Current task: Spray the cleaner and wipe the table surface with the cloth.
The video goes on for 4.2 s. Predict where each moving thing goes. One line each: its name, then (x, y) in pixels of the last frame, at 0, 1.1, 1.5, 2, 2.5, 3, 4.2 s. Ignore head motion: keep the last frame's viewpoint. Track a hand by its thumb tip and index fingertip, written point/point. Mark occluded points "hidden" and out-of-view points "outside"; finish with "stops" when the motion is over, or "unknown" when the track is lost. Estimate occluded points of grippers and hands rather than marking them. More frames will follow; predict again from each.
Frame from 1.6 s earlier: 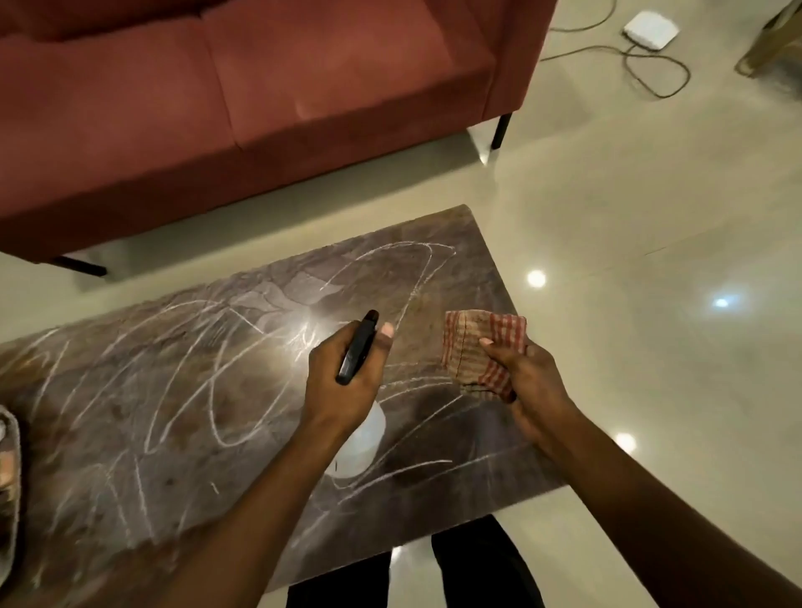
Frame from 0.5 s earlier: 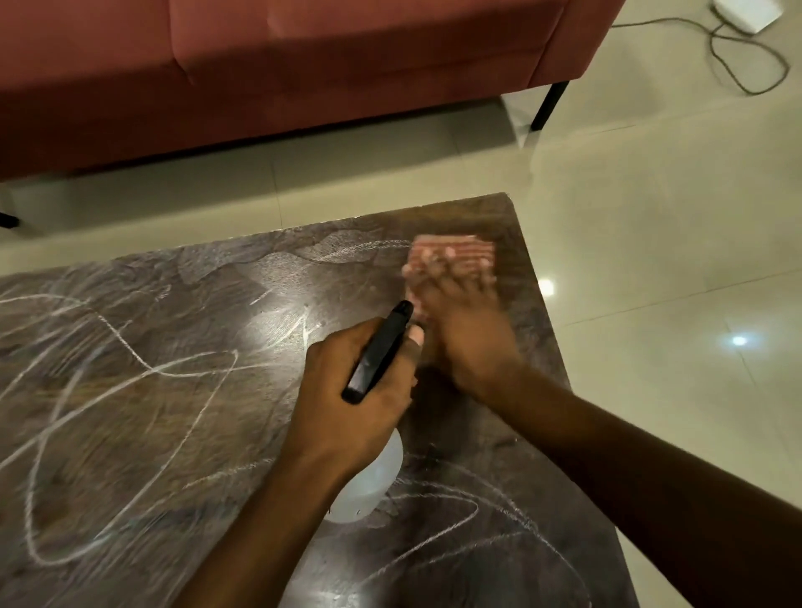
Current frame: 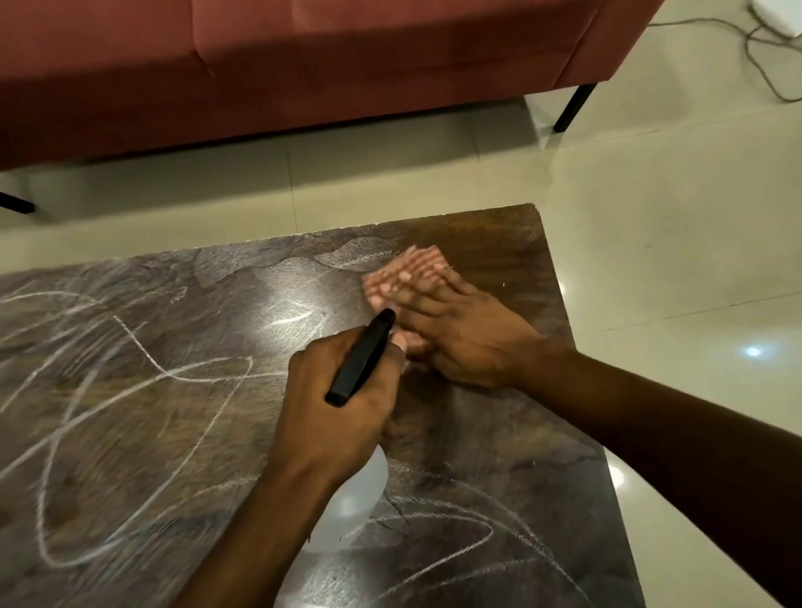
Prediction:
white spray bottle with black trigger: (351, 451) outside outside outside outside outside outside
red checkered cloth: (407, 288) (527, 276) (543, 305) (534, 479) (463, 422) (419, 463) (584, 476)
left hand: (400, 335)/(390, 378) (517, 488)/(490, 527) (530, 497)/(493, 537) (470, 476)/(444, 516) (440, 473)/(427, 510) (428, 523)/(410, 573) outside
right hand: (419, 345)/(389, 297) (523, 318)/(502, 267) (558, 351)/(519, 301) (568, 514)/(507, 472) (495, 473)/(440, 437) (457, 531)/(410, 487) (554, 533)/(540, 454)

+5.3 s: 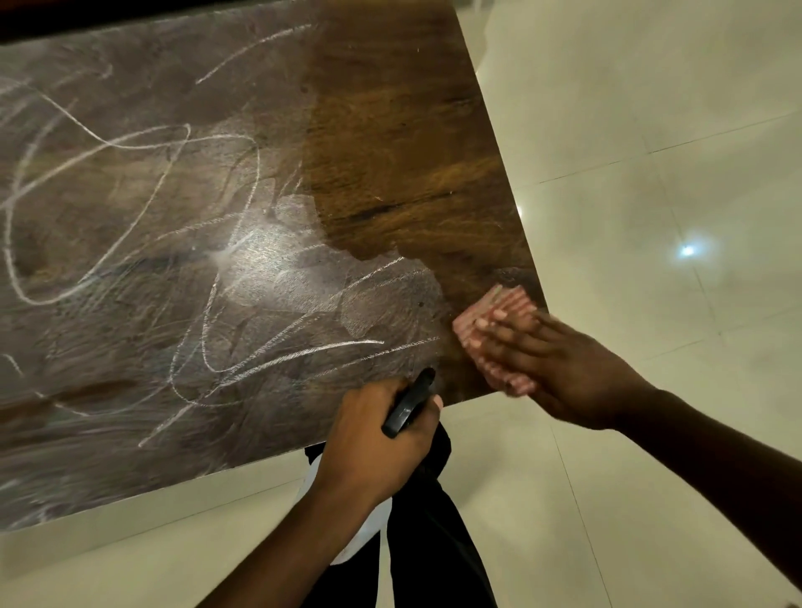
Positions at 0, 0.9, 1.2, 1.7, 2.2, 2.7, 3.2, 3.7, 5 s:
white spray bottle with black trigger: (370, 489) (299, 521) (279, 501) (255, 480) (182, 441) (171, 394) (183, 323) (186, 249) (112, 196)
red checkered cloth: (499, 336) (375, 392) (449, 229) (357, 281) (311, 380) (276, 339) (308, 171) (337, 93) outside
left hand: (438, 393)/(412, 426) (347, 406)/(332, 440) (324, 377)/(305, 424) (285, 356)/(280, 399) (221, 310)/(213, 355) (213, 267)/(199, 306) (211, 202)/(218, 242) (207, 139)/(218, 171) (114, 66)/(129, 112)
right hand: (516, 376)/(484, 334) (412, 422)/(363, 401) (428, 263)/(432, 214) (380, 315)/(353, 273) (341, 412)/(295, 400) (288, 387)/(251, 359) (298, 221)/(289, 173) (336, 133)/(324, 93) (280, 24)/outside

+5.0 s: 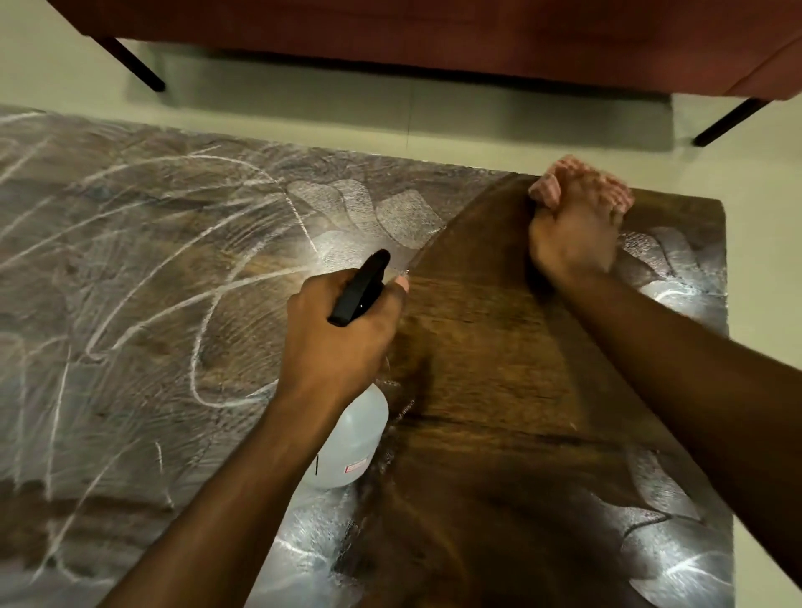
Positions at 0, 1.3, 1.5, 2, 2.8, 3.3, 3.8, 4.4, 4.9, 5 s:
white spray bottle with black trigger: (347, 401) (210, 531) (201, 576) outside outside outside outside outside outside outside
red checkered cloth: (579, 191) (392, 271) (381, 358) (353, 412) (437, 472) outside outside (274, 515) (368, 424) (309, 430)
left hand: (405, 273)/(390, 303) (292, 404)/(262, 445) (292, 443)/(251, 485) (274, 512)/(223, 554) outside outside outside outside (93, 588)/outside (91, 570)/outside
right hand: (540, 210)/(564, 169) (377, 341)/(365, 291) (410, 386)/(372, 344) (373, 461)/(334, 413) (418, 517)/(423, 446) outside outside/(327, 599) (247, 573)/(247, 505) (323, 463)/(354, 400) (269, 473)/(304, 407)

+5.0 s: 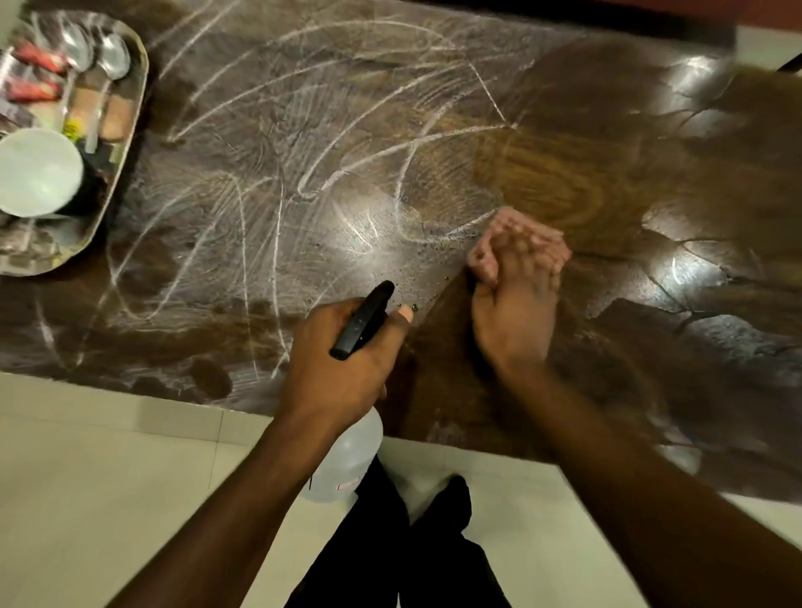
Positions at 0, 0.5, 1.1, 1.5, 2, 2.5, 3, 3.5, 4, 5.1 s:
white spray bottle with black trigger: (347, 421) (324, 342) (357, 250) (357, 214) (385, 161) (366, 133) (302, 135) (263, 142) (223, 146) (140, 319)
red checkered cloth: (518, 248) (510, 197) (470, 159) (411, 176) (538, 43) (541, 10) (479, 6) (389, 26) (338, 40) (347, 138)
left hand: (404, 307)/(388, 347) (391, 239)/(377, 268) (417, 153)/(405, 185) (412, 110)/(397, 149) (438, 62)/(418, 106) (402, 25)/(392, 60) (349, 28)/(333, 66) (307, 35)/(294, 80) (277, 34)/(254, 84) (236, 235)/(185, 264)
right hand: (482, 284)/(502, 237) (506, 232)/(506, 183) (492, 186)/(475, 147) (418, 224)/(389, 197) (512, 78)/(524, 37) (492, 41)/(506, 6) (457, 37)/outside (389, 52)/(381, 20) (344, 72)/(325, 48) (352, 174)/(344, 133)

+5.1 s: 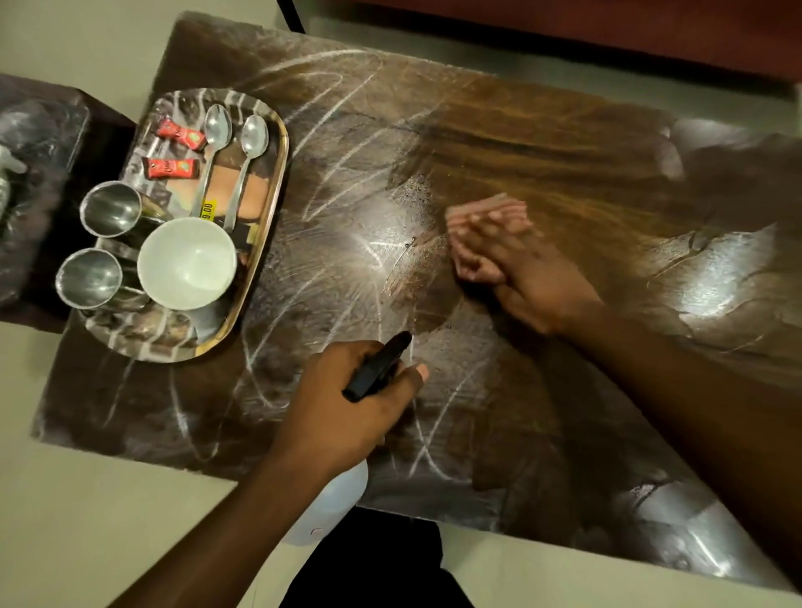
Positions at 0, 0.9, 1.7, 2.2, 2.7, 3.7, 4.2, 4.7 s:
white spray bottle with black trigger: (341, 464) outside outside outside outside (211, 549) (215, 524) (259, 453)
red checkered cloth: (489, 237) (511, 396) (513, 514) (352, 480) (354, 412) (304, 306) (354, 483) (343, 341)
left hand: (419, 363)/(380, 401) (440, 512)/(401, 554) (419, 586)/outside (343, 552)/(316, 604) (283, 501)/(265, 543) (243, 441)/(228, 467) (241, 404)/(216, 447) (281, 329)/(270, 364)
right hand: (495, 275)/(481, 229) (493, 447)/(483, 385) (505, 572)/(492, 510) (373, 542)/(345, 496) (332, 471)/(325, 412) (308, 347)/(286, 299) (376, 519)/(334, 476) (329, 392)/(309, 344)

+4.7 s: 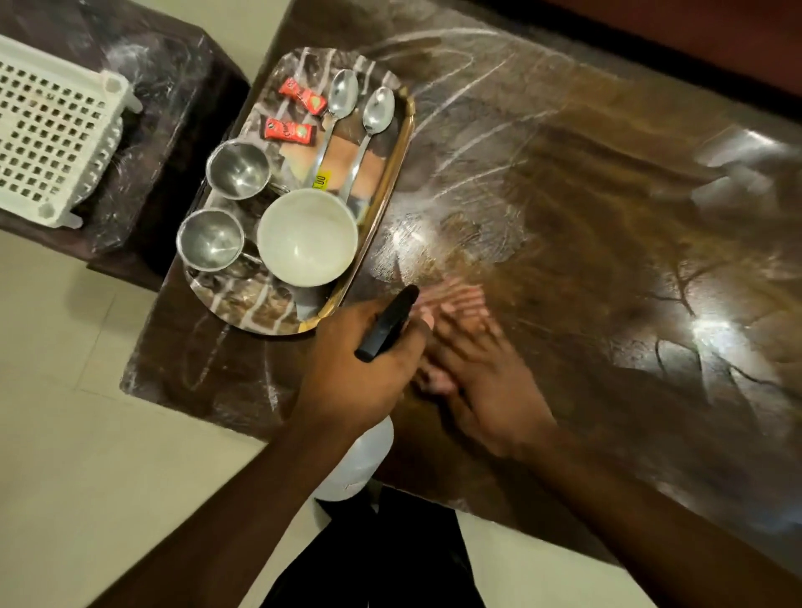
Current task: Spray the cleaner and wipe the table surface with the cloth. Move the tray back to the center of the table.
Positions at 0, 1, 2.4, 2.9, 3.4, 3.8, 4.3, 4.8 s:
white spray bottle with black trigger: (360, 426) (454, 275) hidden (307, 443) (306, 417) stops
red checkered cloth: (449, 328) (565, 64) (460, 364) (424, 382) (430, 375) stops
patterned serving tray with dishes: (298, 193) (298, 193) (298, 193) (298, 193) (298, 193) (311, 186) (298, 185) outside
left hand: (424, 311)/(406, 345) (507, 164)/(497, 194) unknown
right hand: (436, 378)/(417, 326) (540, 111)/(536, 63) (465, 358)/(448, 332) (434, 365)/(454, 333) (410, 41)/(412, 40) (372, 52)/(367, 48) (394, 60)/(383, 54) outside

